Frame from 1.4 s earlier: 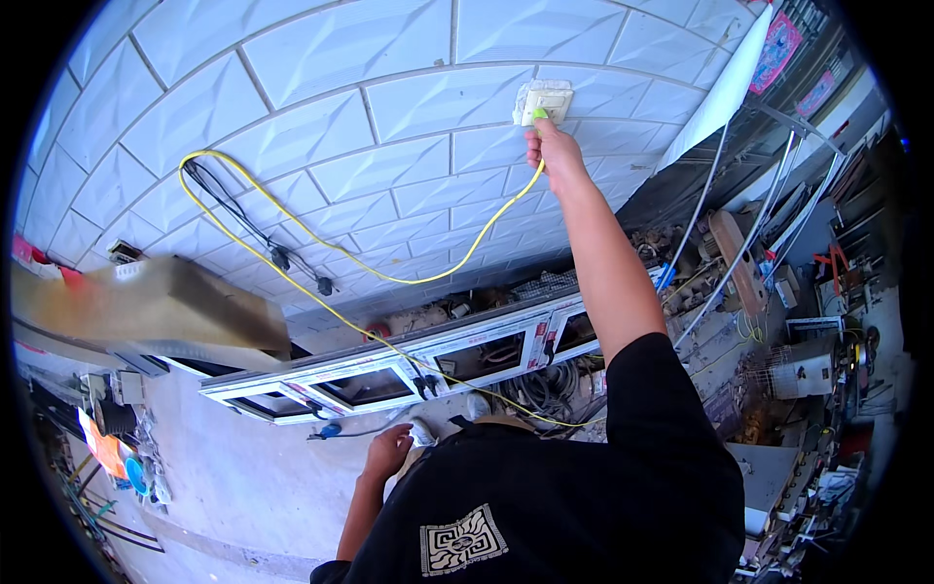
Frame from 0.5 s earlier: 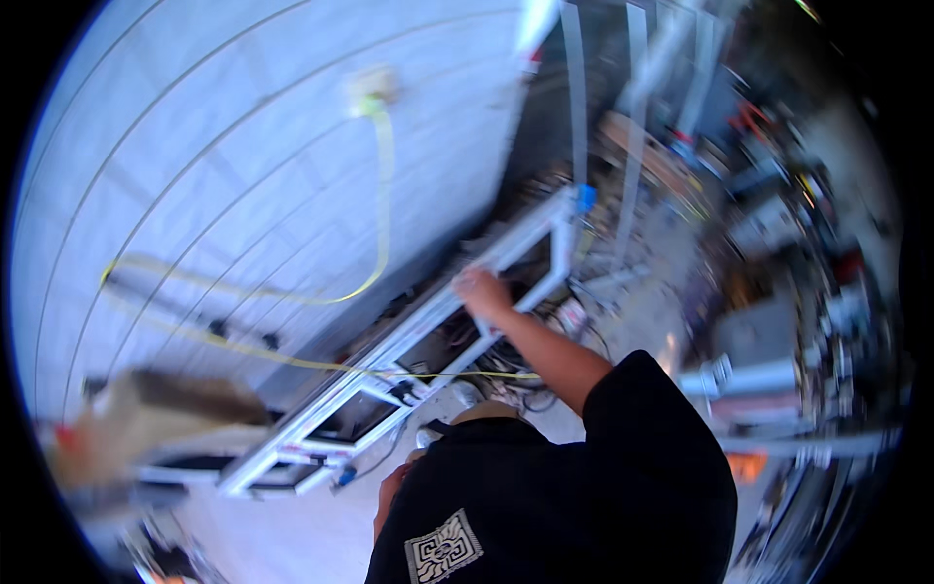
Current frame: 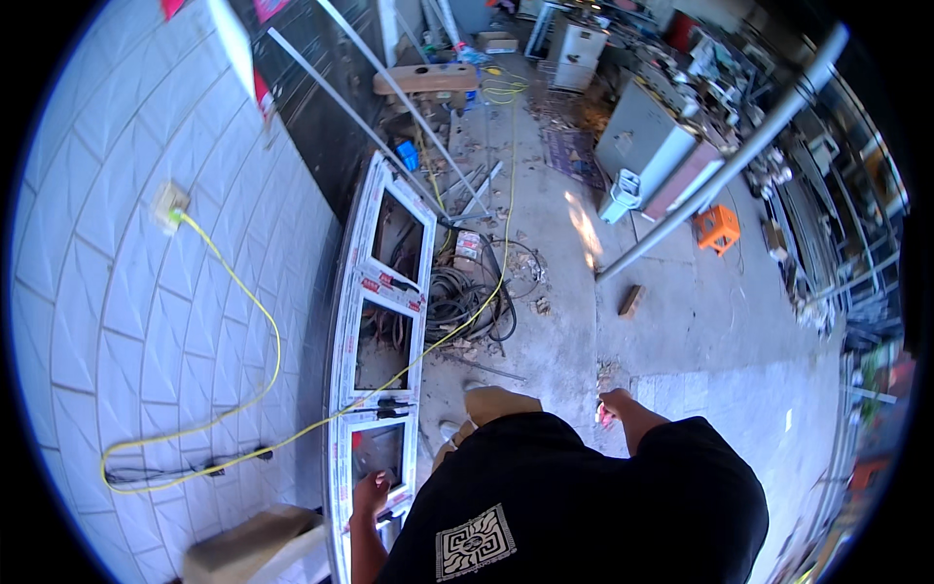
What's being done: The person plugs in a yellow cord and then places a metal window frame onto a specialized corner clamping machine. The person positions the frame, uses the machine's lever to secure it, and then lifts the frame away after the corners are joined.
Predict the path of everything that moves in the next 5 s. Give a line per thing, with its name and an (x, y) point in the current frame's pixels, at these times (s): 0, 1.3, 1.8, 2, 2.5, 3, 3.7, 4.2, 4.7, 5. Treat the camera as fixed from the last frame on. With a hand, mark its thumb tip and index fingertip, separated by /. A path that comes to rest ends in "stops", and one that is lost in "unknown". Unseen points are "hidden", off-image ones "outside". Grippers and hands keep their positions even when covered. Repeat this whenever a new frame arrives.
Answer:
left hand: (387, 478)/(382, 470) (489, 382)/(492, 384) (550, 308)/(549, 307) (573, 326)/(569, 326) (632, 308)/(626, 312) (705, 259)/(704, 261) (722, 263)/(720, 265) (750, 243)/(746, 244) (755, 223)/(753, 225) (764, 215)/(762, 218)
right hand: (596, 389)/(596, 398) (628, 459)/(619, 469) (636, 453)/(626, 459) (638, 462)/(628, 467) (685, 418)/(677, 422) (694, 395)/(687, 400) (769, 332)/(765, 339) (786, 303)/(783, 307) (788, 279)/(784, 285) (792, 260)/(791, 267)

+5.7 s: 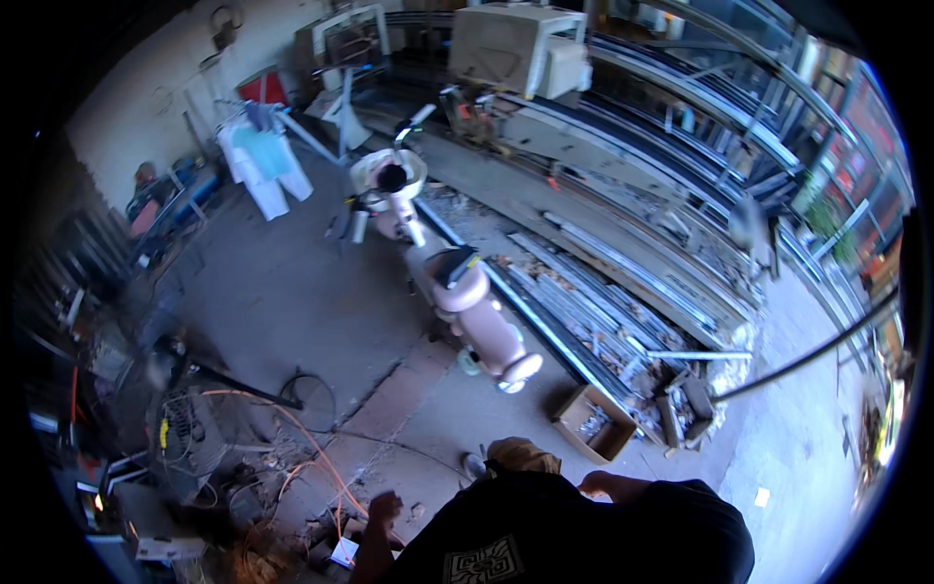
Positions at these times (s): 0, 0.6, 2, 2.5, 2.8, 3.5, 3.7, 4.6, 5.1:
left hand: (386, 487)/(395, 484) (358, 475)/(361, 476) (257, 332)/(261, 336) (215, 311)/(217, 315) (202, 317)/(201, 321) (172, 314)/(177, 317) (149, 341)/(152, 344) (136, 358)/(142, 359) (109, 426)/(113, 427)
right hand: (571, 493)/(577, 494) (451, 347)/(450, 348) (270, 213)/(274, 217) (221, 238)/(222, 240) (206, 238)/(207, 237) (167, 248)/(169, 249) (155, 265)/(155, 263) (106, 340)/(108, 339) (103, 360)/(105, 358)

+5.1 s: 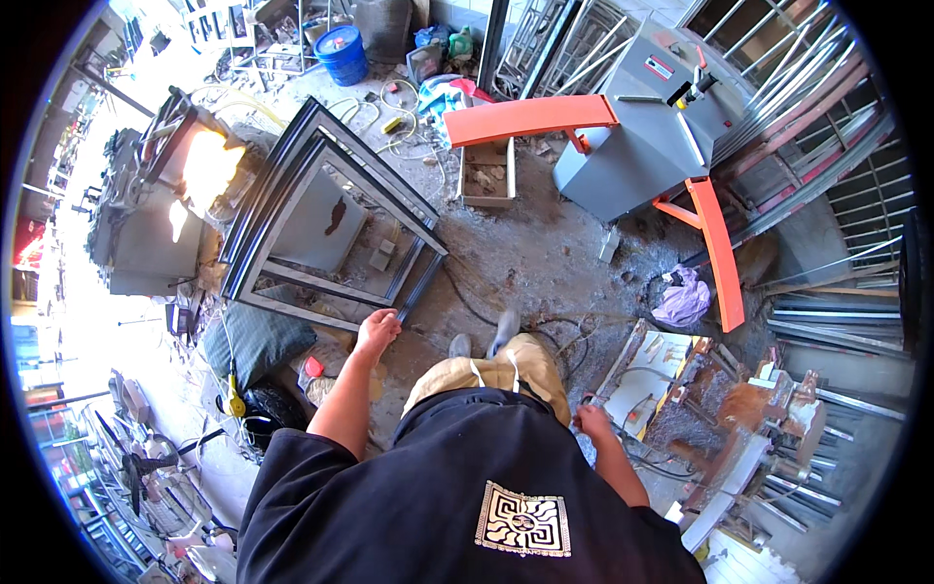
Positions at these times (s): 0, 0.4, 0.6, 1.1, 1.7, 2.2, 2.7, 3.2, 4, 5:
orange machine support arm: (528, 117) (528, 117) (528, 117) (528, 120) (528, 123) (545, 159) (579, 189) (600, 185) stops
open cardboard box: (487, 171) (487, 171) (487, 171) (487, 171) (487, 171) (487, 171) (487, 171) (487, 171) (477, 155) (445, 85)
left hand: (395, 312)/(400, 311) (407, 352)/(411, 360) (426, 303)/(427, 306) (509, 152)/(511, 115) (505, 147)/(513, 111) (497, 176)/(503, 145) (533, 183)/(532, 166) (482, 176)/(472, 167) (453, 182)/(448, 190) (391, 156)/(381, 157)
right hand: (575, 409)/(571, 415) (587, 315)/(586, 321) (591, 257)/(590, 262) (597, 240)/(596, 246) (580, 198)/(578, 206) (577, 186)/(577, 191) (525, 129)/(524, 130) (514, 130)/(514, 133) (499, 152)/(501, 156) (463, 164)/(467, 167)

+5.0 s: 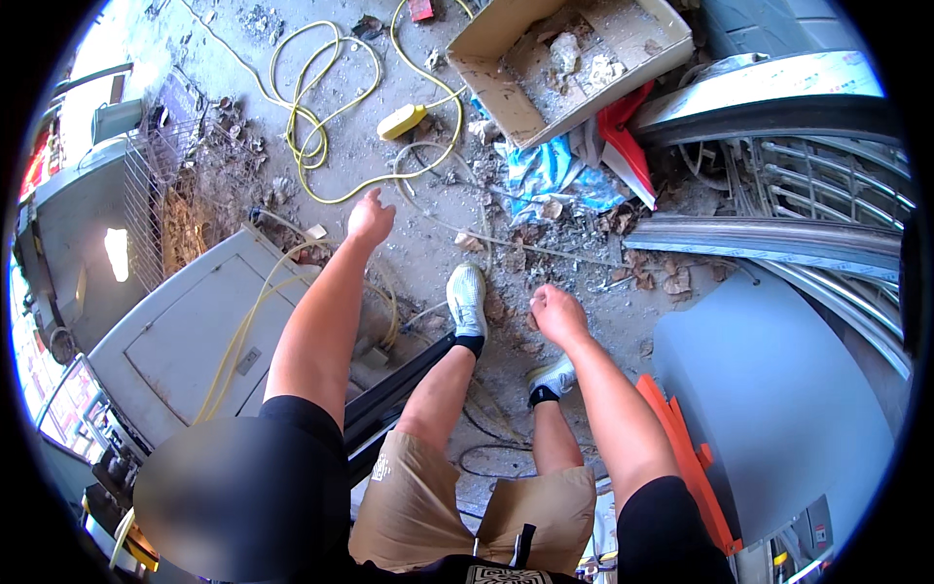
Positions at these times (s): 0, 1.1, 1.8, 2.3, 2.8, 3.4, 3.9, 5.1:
yellow power strip: (401, 121) (424, 150) (455, 321) (456, 345) (490, 358) (518, 340) (520, 344) (526, 342)
black plug with gray cable: hidden (505, 273) (518, 367) (555, 396) (535, 422) (581, 363) (560, 376) (537, 390)
left hand: (394, 203)/(377, 184) (434, 160)/(407, 146) (466, 310)/(457, 298) (460, 333)/(460, 316) (496, 346)/(499, 331) (505, 320)/(538, 319) (509, 327)/(538, 328) (531, 346)/(535, 313)
right hand: (532, 298)/(537, 293) (511, 275)/(519, 274) (533, 392)/(542, 377) (551, 408)/(551, 400) (537, 435)/(534, 419) (607, 389)/(602, 364) (577, 383)/(576, 363) (544, 387)/(545, 385)

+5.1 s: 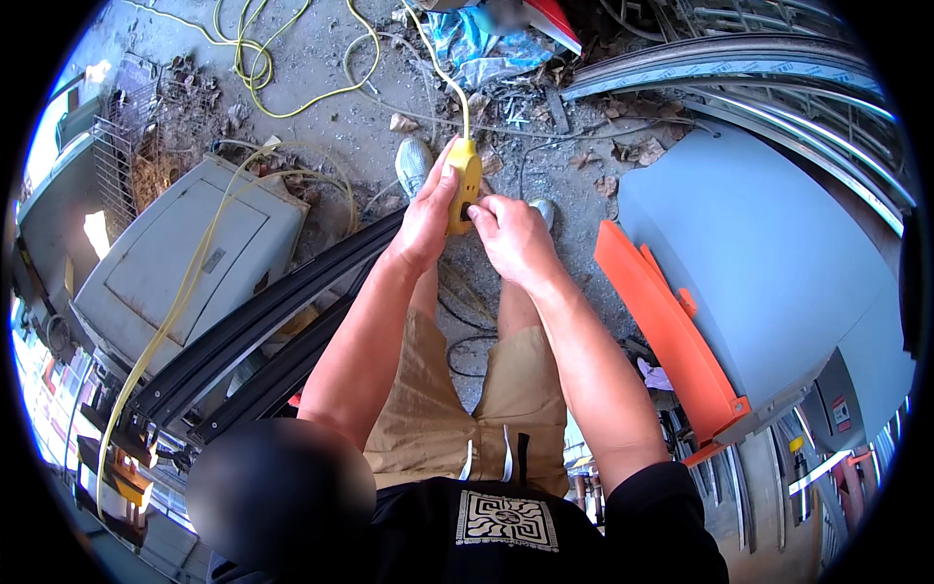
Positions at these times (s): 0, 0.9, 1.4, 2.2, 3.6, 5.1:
yellow power strip: (463, 185) (515, 110) (547, 35) stops
left hand: (450, 163)/(457, 142) (421, 219)/(423, 208) (365, 243)/(369, 228) (429, 255)/(434, 230) (509, 412)/(500, 388) (525, 403)/(522, 382)
right hand: (470, 203)/(477, 209) (512, 122)/(509, 128) (515, 285)/(518, 278) (555, 421)/(557, 400) (813, 405)/(810, 403) (657, 427)/(663, 414)

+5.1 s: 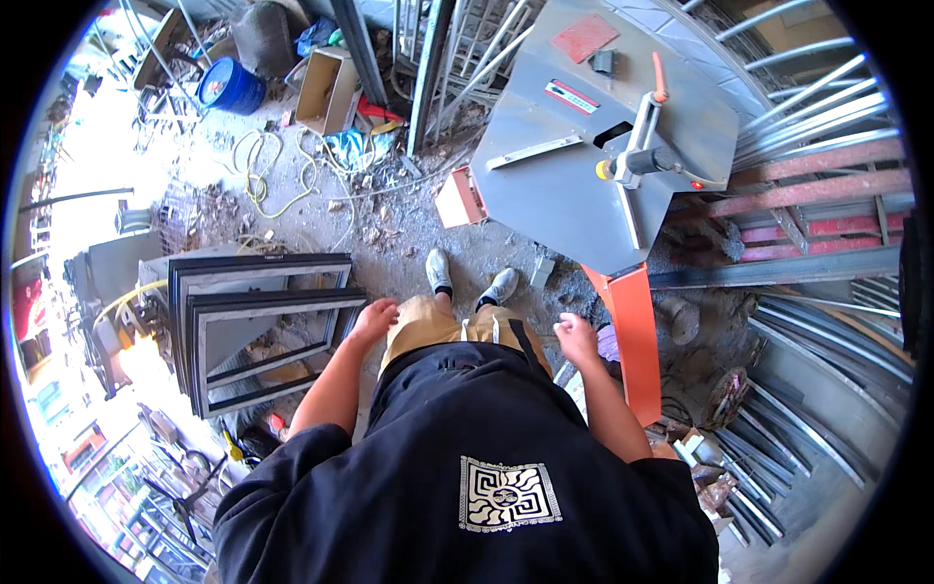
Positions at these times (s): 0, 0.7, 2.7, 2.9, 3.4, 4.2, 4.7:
orange machine support arm: (460, 200) (462, 203) (393, 234) (386, 236) (378, 236) (376, 224) (376, 224)
left hand: (395, 303)/(397, 299) (352, 348)/(355, 345) (349, 232)/(346, 222) (349, 233)/(346, 222) (349, 243)/(338, 221) (383, 383)/(382, 375) (238, 366)/(227, 360)
right hand: (556, 321)/(562, 312) (453, 220)/(464, 210) (438, 223)/(424, 218) (444, 233)/(428, 238) (526, 335)/(530, 341) (529, 288)/(530, 288) (466, 327)/(471, 323)

